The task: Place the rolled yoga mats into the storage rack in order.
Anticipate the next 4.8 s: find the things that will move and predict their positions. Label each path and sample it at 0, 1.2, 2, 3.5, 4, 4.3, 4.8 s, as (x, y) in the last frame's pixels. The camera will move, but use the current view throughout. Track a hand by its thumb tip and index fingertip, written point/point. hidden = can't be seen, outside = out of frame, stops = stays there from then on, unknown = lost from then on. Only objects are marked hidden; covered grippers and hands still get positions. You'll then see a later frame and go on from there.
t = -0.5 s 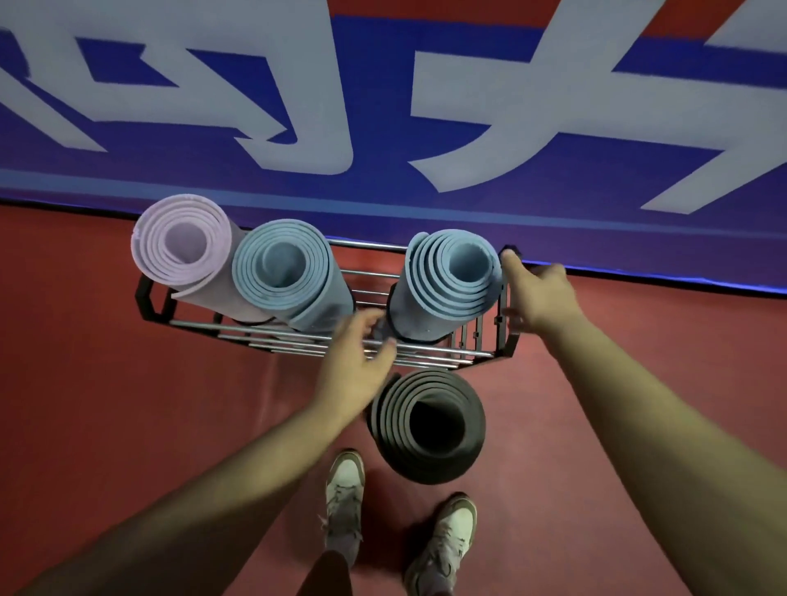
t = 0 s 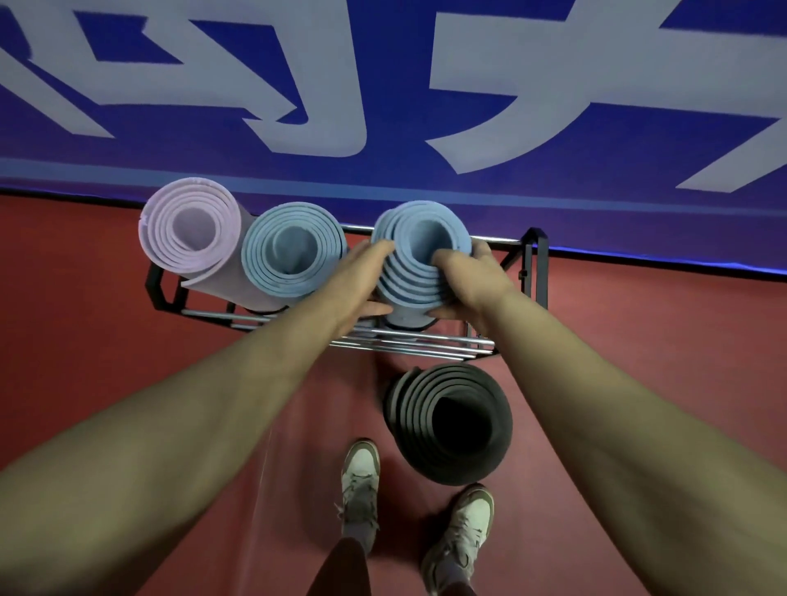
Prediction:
light blue rolled yoga mat: (418, 262) (403, 279) (400, 242) (400, 277) (412, 177) stops
dark gray rolled yoga mat: (449, 420) (452, 421) (503, 324) hidden hidden hidden (641, 165)
left hand: (397, 246)/(405, 247) (417, 342)/(431, 272) (455, 375)/(455, 260) (393, 338)/(414, 260) (579, 314)/outside (634, 224)/outside (508, 315)/(493, 204)
right hand: (433, 262)/(448, 248) (493, 414)/(476, 378) (617, 241)/(565, 246) unknown

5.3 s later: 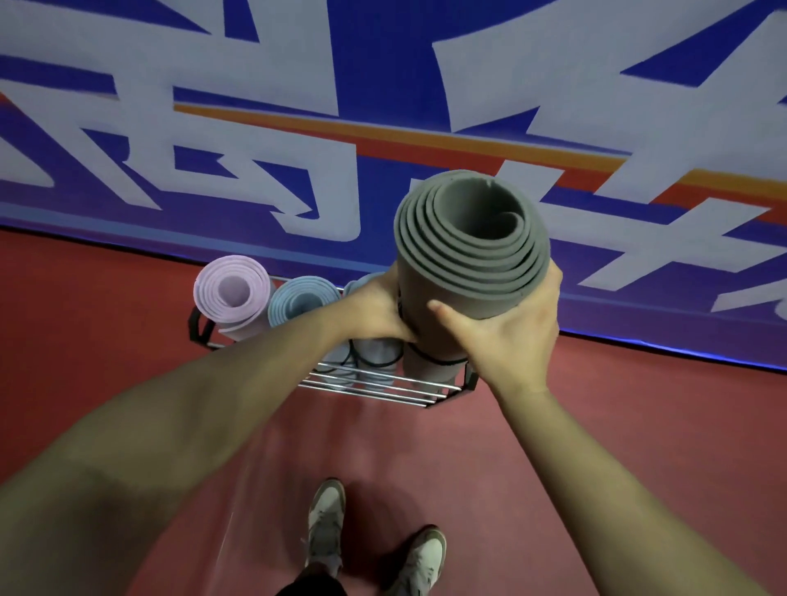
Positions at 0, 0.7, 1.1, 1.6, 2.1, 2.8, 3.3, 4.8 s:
light blue rolled yoga mat: (375, 338) (375, 338) (375, 338) (375, 338) (375, 338) (375, 338) (375, 338) (371, 312)
dark gray rolled yoga mat: (460, 280) (471, 286) (502, 276) (494, 282) (487, 286) (464, 311) (456, 325) (428, 343)
left hand: (417, 346)/(414, 293) (446, 336)/(426, 258) (485, 331)/(450, 252) (480, 338)/(441, 259) (466, 348)/(434, 274) (459, 336)/(438, 254) (447, 328)/(431, 285) (407, 358)/(390, 296)
right hand: (430, 306)/(522, 246) (457, 305)/(522, 264) (508, 292)/(562, 252) (506, 293)/(546, 259) (481, 313)/(538, 265) (484, 306)/(519, 260) (473, 331)/(483, 290) (413, 365)/(459, 319)

